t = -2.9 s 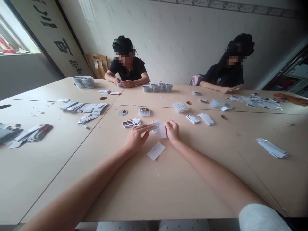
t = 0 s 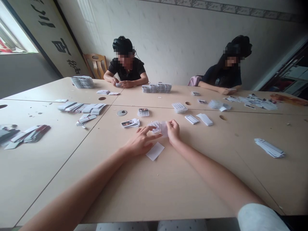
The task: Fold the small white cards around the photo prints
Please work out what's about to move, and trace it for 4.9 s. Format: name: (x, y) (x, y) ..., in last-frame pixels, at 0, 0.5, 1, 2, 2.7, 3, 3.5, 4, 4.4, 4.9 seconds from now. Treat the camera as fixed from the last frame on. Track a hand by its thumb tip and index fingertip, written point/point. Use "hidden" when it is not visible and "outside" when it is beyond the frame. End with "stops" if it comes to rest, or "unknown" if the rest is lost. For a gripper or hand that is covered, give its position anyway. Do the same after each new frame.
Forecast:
small white card: (163, 129) (162, 127) (153, 128) (151, 132) (150, 134) (150, 135) (150, 133) (149, 132) stops
left hand: (152, 142)/(162, 135) (153, 140)/(154, 138) (150, 131)/(149, 124) (147, 131)/(151, 130) (147, 131)/(151, 130) (148, 131)/(151, 131) (148, 130)/(151, 129) (147, 128)/(149, 130) stops
right hand: (167, 123)/(169, 126) (165, 122)/(167, 124) (156, 130)/(159, 132) (152, 129)/(153, 133) (151, 135)/(153, 137) (151, 132)/(150, 136) (151, 130)/(148, 133) stops

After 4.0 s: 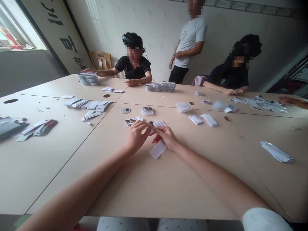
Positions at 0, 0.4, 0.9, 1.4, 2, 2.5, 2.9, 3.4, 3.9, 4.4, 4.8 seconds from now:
small white card: (153, 130) (152, 130) (150, 130) (150, 130) (150, 130) (150, 130) (153, 130) (159, 126) (185, 114) (154, 151) (154, 151)
clear plastic film: hidden hidden hidden hidden hidden (147, 124) (146, 125) (138, 118) (145, 121) stops
left hand: (151, 127)/(153, 128) (151, 126)/(152, 127) (150, 125)/(151, 128) (149, 123)/(150, 126) (148, 122)/(148, 125) (147, 121)/(147, 123) (144, 120)/(145, 122) (135, 115)/(138, 118) (144, 118)/(146, 124) stops
right hand: (154, 129)/(150, 131) (154, 128)/(151, 131) (153, 129)/(150, 132) (153, 130)/(150, 133) (153, 130)/(150, 133) (153, 130)/(151, 133) (155, 130)/(155, 134) (162, 125)/(164, 129) (191, 116)/(193, 115) (159, 142)/(157, 142) (157, 149)/(153, 144)

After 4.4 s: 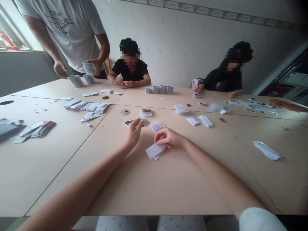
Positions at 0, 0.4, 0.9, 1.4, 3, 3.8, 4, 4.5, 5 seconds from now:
small white card: (154, 150) (154, 150) (157, 151) (158, 152) hidden (205, 120) stops
clear plastic film: (146, 123) (146, 122) (146, 122) (145, 123) (150, 127) (154, 131) stops
left hand: (144, 120)/(145, 125) (144, 120)/(145, 125) (143, 120)/(145, 125) (143, 120)/(145, 125) (148, 123)/(149, 128) (153, 128)/(154, 128) (153, 129)/(155, 129) (156, 129)/(157, 129) (154, 127)/(154, 130)
right hand: (158, 143)/(157, 142) (157, 149)/(152, 145) (160, 158)/(152, 149) (163, 155)/(160, 147) unknown

